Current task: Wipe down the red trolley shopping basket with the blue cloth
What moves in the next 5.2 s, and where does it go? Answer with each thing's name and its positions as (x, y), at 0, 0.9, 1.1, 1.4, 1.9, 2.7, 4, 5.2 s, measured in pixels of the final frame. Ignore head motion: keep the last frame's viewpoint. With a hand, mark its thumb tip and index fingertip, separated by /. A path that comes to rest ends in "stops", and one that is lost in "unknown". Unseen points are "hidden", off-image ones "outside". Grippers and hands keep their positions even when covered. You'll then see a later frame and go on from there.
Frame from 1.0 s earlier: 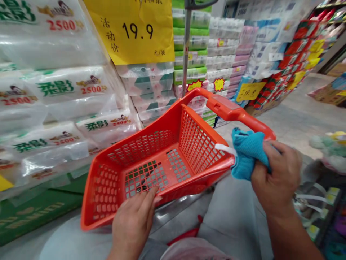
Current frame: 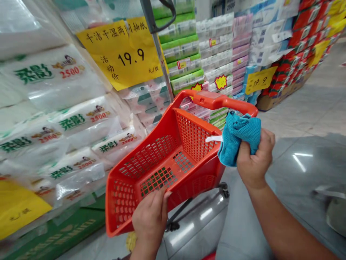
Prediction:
red trolley shopping basket: (168, 162) (181, 144) (184, 142) (187, 142) (188, 142) (188, 140) (188, 142) (196, 137)
blue cloth: (239, 137) (208, 152) (215, 149) (201, 156) (209, 157) (204, 169) (204, 171) (215, 166)
left hand: (167, 194)/(166, 189) (181, 167)/(179, 167) (181, 165)/(180, 167) (181, 163)/(180, 165) (181, 163)/(179, 165) (182, 162)/(180, 164) (184, 161)/(181, 162) (199, 155)/(197, 157)
right hand: (246, 142)/(248, 126) (215, 153)/(219, 143) (216, 153)/(219, 143) (207, 159)/(209, 147) (211, 160)/(215, 152) (206, 170)/(210, 162) (204, 171)/(211, 161) (215, 164)/(219, 163)

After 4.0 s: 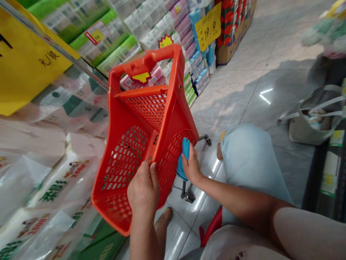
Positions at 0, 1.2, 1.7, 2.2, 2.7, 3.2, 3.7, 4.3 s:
red trolley shopping basket: (149, 141) (153, 132) (143, 151) (150, 131) (158, 117) (162, 114) (173, 96) (170, 97)
blue cloth: (184, 157) (194, 145) (192, 147) (190, 148) (186, 136) (192, 134) (194, 125) (179, 124)
left hand: (151, 166)/(152, 166) (164, 151)/(165, 152) (160, 181)/(164, 173) (161, 149)/(164, 150) (165, 139)/(166, 136) (168, 139)/(168, 135) (169, 122)/(170, 119) (155, 149)/(156, 153)
right hand: (184, 157)/(187, 144) (193, 143)/(197, 140) unknown

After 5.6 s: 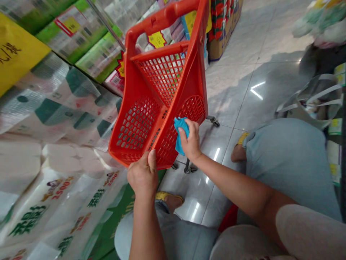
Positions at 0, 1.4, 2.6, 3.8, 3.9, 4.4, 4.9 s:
blue cloth: (181, 134) (186, 149) (176, 138) (187, 154) (186, 152) (180, 145) (190, 116)
left hand: (150, 154)/(151, 160) (157, 154)/(155, 164) (151, 157)/(154, 168) (154, 155)/(157, 165) (156, 149)/(157, 159) unknown
right hand: (180, 135)/(182, 125) (187, 144)/(189, 137) (174, 142)/(170, 132) (184, 147)/(185, 140) (184, 144)/(186, 137) (176, 133)/(181, 124) (193, 104)/(197, 101)

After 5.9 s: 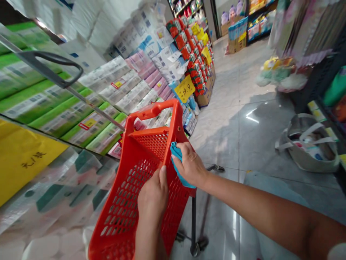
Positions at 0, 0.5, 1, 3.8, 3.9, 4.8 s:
red trolley shopping basket: (149, 184) (148, 185) (148, 186) outside outside outside
blue cloth: (181, 163) (185, 151) (191, 159) (249, 176) (266, 171) (277, 249)
left hand: (164, 168)/(166, 178) (166, 162)/(166, 171) (165, 162)/(165, 172) unknown
right hand: (174, 156)/(174, 147) (185, 142)/(185, 135) (192, 146)/(192, 140) (246, 166)/(235, 149) (269, 155)/(259, 138) (214, 236)/(225, 189)

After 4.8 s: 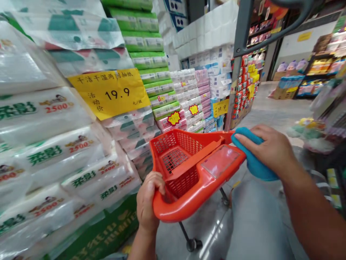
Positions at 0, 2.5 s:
red trolley shopping basket: (188, 165) (196, 164)
blue cloth: (254, 153) (178, 190)
left hand: (151, 184)/(162, 198) (184, 179)/(178, 176)
right hand: (238, 138)/(242, 140) (181, 182)/(186, 172)

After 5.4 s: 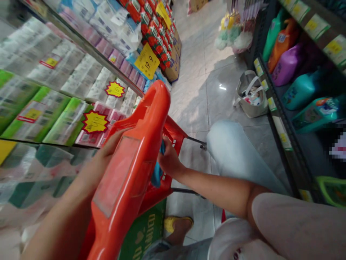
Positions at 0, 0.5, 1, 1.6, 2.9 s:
red trolley shopping basket: hidden hidden (122, 187) (140, 166) (145, 151)
blue cloth: (158, 165) (93, 217) (147, 185) (162, 177) (168, 163)
right hand: (156, 146)/(158, 141) (114, 214)/(69, 219) unknown

